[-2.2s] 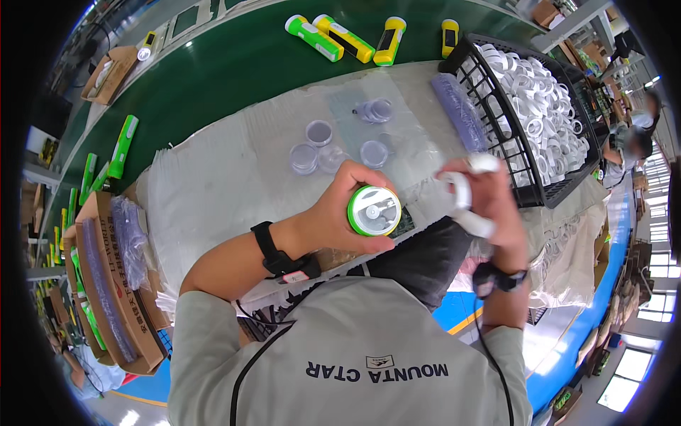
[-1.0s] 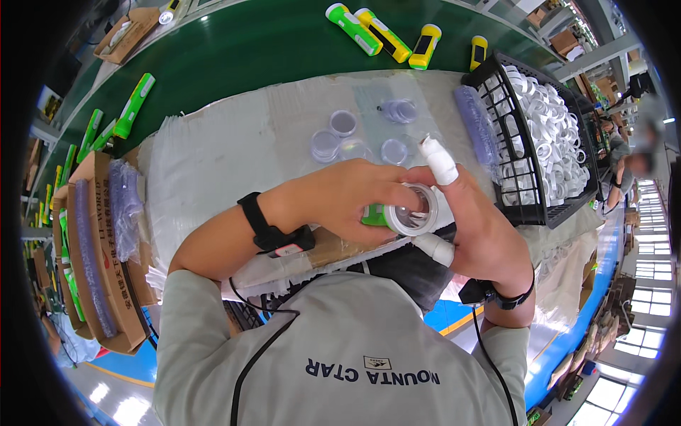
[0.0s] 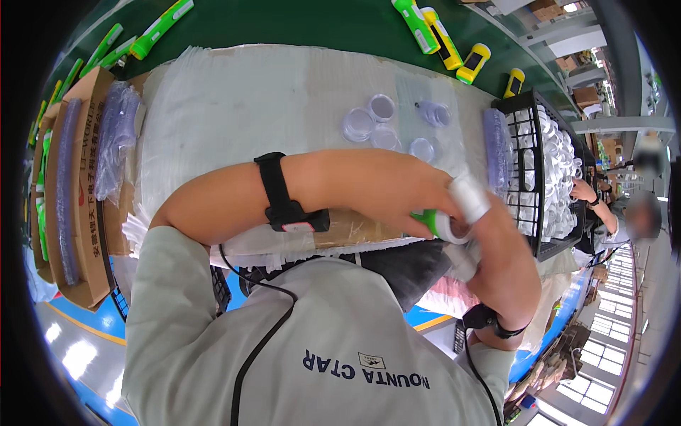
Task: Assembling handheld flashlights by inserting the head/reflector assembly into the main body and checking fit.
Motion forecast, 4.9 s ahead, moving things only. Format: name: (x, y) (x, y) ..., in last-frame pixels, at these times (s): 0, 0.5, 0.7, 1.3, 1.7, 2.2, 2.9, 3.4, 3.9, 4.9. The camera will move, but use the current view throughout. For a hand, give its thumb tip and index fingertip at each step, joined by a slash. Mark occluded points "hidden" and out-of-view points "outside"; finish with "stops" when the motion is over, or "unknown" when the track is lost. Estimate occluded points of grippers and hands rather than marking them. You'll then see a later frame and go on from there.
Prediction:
green and yellow flashlight: (431, 222) (439, 222) (441, 210) (434, 253) (448, 206) (381, 9) (471, 44) stops
green and yellow flashlight: (162, 28) (162, 28) (162, 28) (162, 28) (162, 28) (162, 28) (281, 7) (405, 177) (419, 217) (424, 234)
white plastic bezel ring: (453, 226) (456, 227) (462, 209) (505, 243) (489, 205) outside (443, 8) stops
left hand: (427, 236)/(458, 220) (429, 239)/(458, 225) (431, 239)/(462, 222) (455, 293)/(463, 272) (432, 232)/(438, 187) (352, 21)/(341, 15) (249, 19)/outside (362, 183)/(398, 140) (418, 232)/(459, 226) (427, 262)/(459, 227)
right hand: (440, 244)/(459, 186) (447, 237)/(460, 165) (439, 220)/(472, 158) (526, 282)/(553, 183) (502, 197)/(530, 144) (477, 210)/(503, 185) (448, 203)/(487, 173) (401, 200)/(436, 161) (376, 226)/(381, 197) (465, 166)/(477, 133)

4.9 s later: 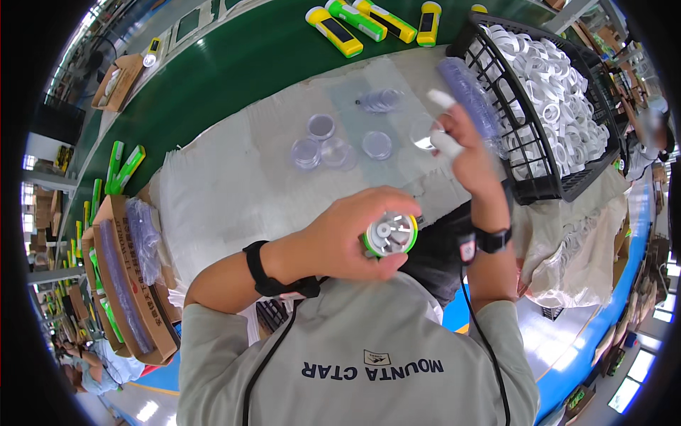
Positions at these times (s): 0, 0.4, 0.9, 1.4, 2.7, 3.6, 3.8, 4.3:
green and yellow flashlight: (389, 234) (411, 238) (407, 234) (392, 213) (414, 235) (396, 216) (404, 209) (402, 214)
white plastic bezel ring: hidden hidden hidden hidden hidden hidden (568, 129) (420, 212)
clear round lens: (425, 135) (449, 266) (439, 260) (440, 261) (422, 234) (394, 211) (406, 205) (422, 208)
left hand: (397, 262)/(417, 216) (416, 266)/(438, 220) (399, 258)/(435, 221) (391, 224)/(409, 188) (416, 269)/(433, 209) (399, 240)/(407, 191) (408, 232)/(416, 182) (403, 240)/(412, 166)
right hand: (427, 140)/(427, 98) (478, 281)/(413, 232) (462, 270)/(412, 235) (457, 282)/(423, 236) (425, 231)/(416, 151) (552, 147)/(541, 122) (569, 137)/(570, 113) (431, 238)/(417, 143)

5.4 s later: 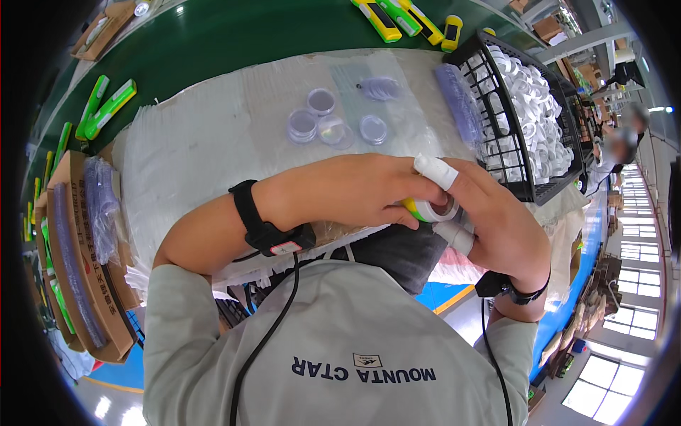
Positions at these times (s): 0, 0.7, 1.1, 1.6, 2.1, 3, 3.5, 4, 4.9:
green and yellow flashlight: (419, 208) (421, 217) (430, 192) (427, 233) (422, 175) (412, 175) (421, 181) (413, 166) (432, 200)
white plastic bezel ring: (437, 204) (445, 214) (453, 191) (492, 214) (460, 166) (448, 161) (463, 170) (460, 157) (478, 181)
clear round lens: (437, 203) (443, 215) (450, 189) hidden hidden hidden hidden hidden hidden
left hand: (408, 225)/(434, 205) (413, 236)/(442, 215) (410, 215)/(446, 203) (428, 273)/(439, 252) (405, 205)/(411, 159) (402, 212)/(410, 165) (399, 208)/(406, 166) (396, 194)/(404, 145) (424, 238)/(426, 180)
right hand: (453, 226)/(427, 163) (426, 231)/(426, 152) (431, 215)/(439, 137) (526, 271)/(533, 144) (468, 145)/(469, 101) (454, 142)/(447, 98) (461, 141)/(465, 88) (467, 144)/(450, 107) (497, 172)/(508, 86)

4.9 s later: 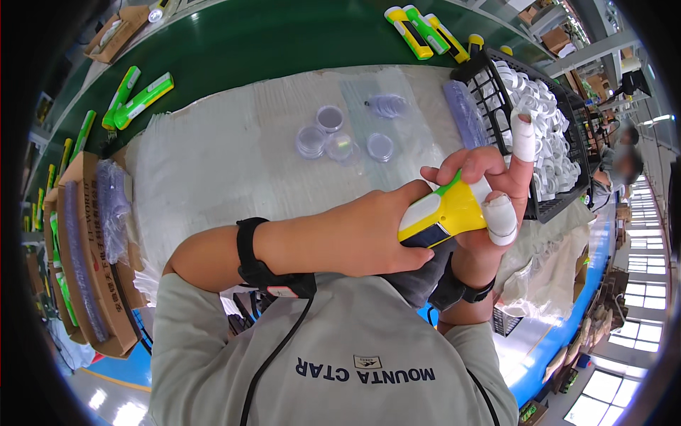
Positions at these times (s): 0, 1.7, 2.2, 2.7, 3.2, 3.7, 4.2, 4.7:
green and yellow flashlight: (434, 218) (318, 39) stops
green and yellow flashlight: (144, 100) (144, 100) (160, 83) (358, 210) (385, 189) (410, 196) (402, 218) (413, 224)
white plastic bezel ring: (482, 198) (348, 21) stops
clear round lens: hidden hidden hidden hidden hidden hidden (444, 136) (423, 221)
left hand: (427, 254)/(430, 198) (212, 62)/(217, 40) (164, 103)/(170, 50) (344, 233)/(361, 184) (395, 230)/(418, 203) (394, 212)/(419, 203) (414, 249)/(426, 202) (421, 256)/(423, 197)
right hand: (496, 193)/(510, 107) (435, 187)/(441, 167) (458, 206)/(469, 187) (343, 226)/(353, 172) (346, 232)/(345, 198) (412, 110)/(422, 102) (438, 124)/(441, 94) (435, 217)/(444, 135)

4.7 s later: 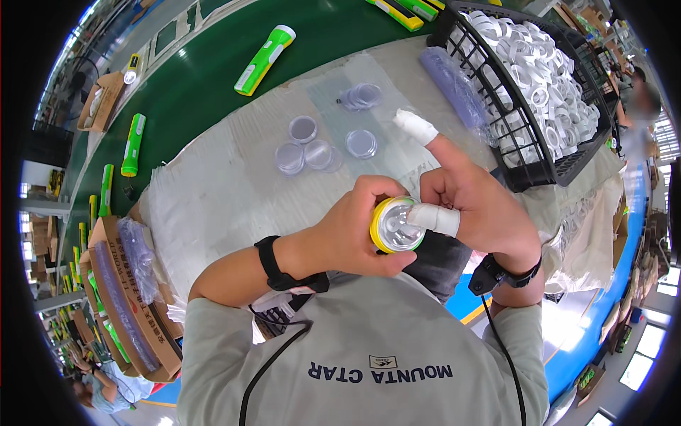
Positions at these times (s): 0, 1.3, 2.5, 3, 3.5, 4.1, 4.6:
green and yellow flashlight: (396, 226) (381, 211) (377, 203) (365, 212) (385, 208) (394, 207) (399, 201)
white plastic bezel ring: hidden hidden (434, 162) (378, 204) (405, 192) (411, 192) (432, 184)
clear round lens: (401, 224) (383, 209) (385, 200) (384, 202) (408, 191) (413, 191) (422, 187)
left hand: (411, 259)/(401, 195) (395, 240)/(388, 182) (387, 239)/(370, 142) (382, 232)/(386, 173) (385, 228)/(409, 195) (388, 226)/(416, 194) (405, 221)/(420, 169)
right hand: (416, 215)/(407, 120) (563, 146)/(558, 136) (441, 196)/(447, 82) (404, 230)/(358, 131) (426, 233)/(377, 155) (416, 222)/(359, 159) (390, 191)/(442, 114)

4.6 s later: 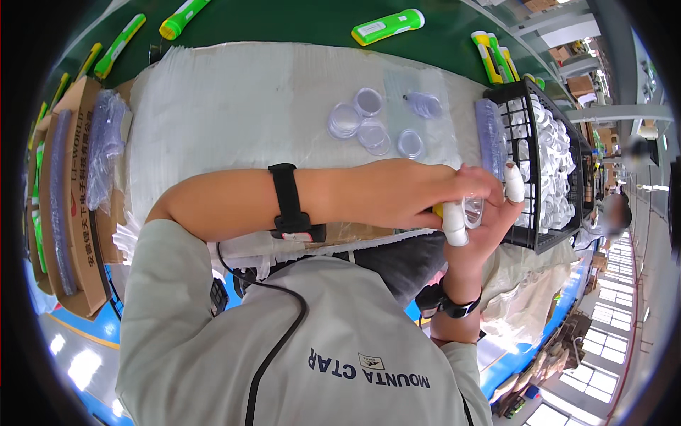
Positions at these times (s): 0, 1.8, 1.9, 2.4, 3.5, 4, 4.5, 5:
green and yellow flashlight: (441, 211) (475, 286) (464, 278) (457, 204) (395, 24) stops
green and yellow flashlight: (185, 15) (185, 15) (185, 15) (185, 15) (343, 82) (366, 193) (444, 220) (426, 199)
white plastic bezel ring: (469, 210) (543, 288) (540, 286) (527, 190) (417, 1) stops
clear round lens: (472, 210) (501, 266) (489, 257) hidden hidden hidden hidden hidden
left hand: (441, 230)/(480, 195) (421, 296)/(435, 259) (413, 278)/(428, 242) (439, 243)/(425, 202) (342, 104)/(382, 50) (407, 229)/(432, 194) (444, 217)/(469, 205) (436, 221)/(463, 193)
right hand: (445, 200)/(512, 166) (498, 292)/(537, 231) (486, 283)/(514, 239) (526, 205)/(522, 149) (403, 186)/(456, 129) (345, 212)/(360, 170) (433, 112)/(447, 100) (450, 118)/(472, 91)

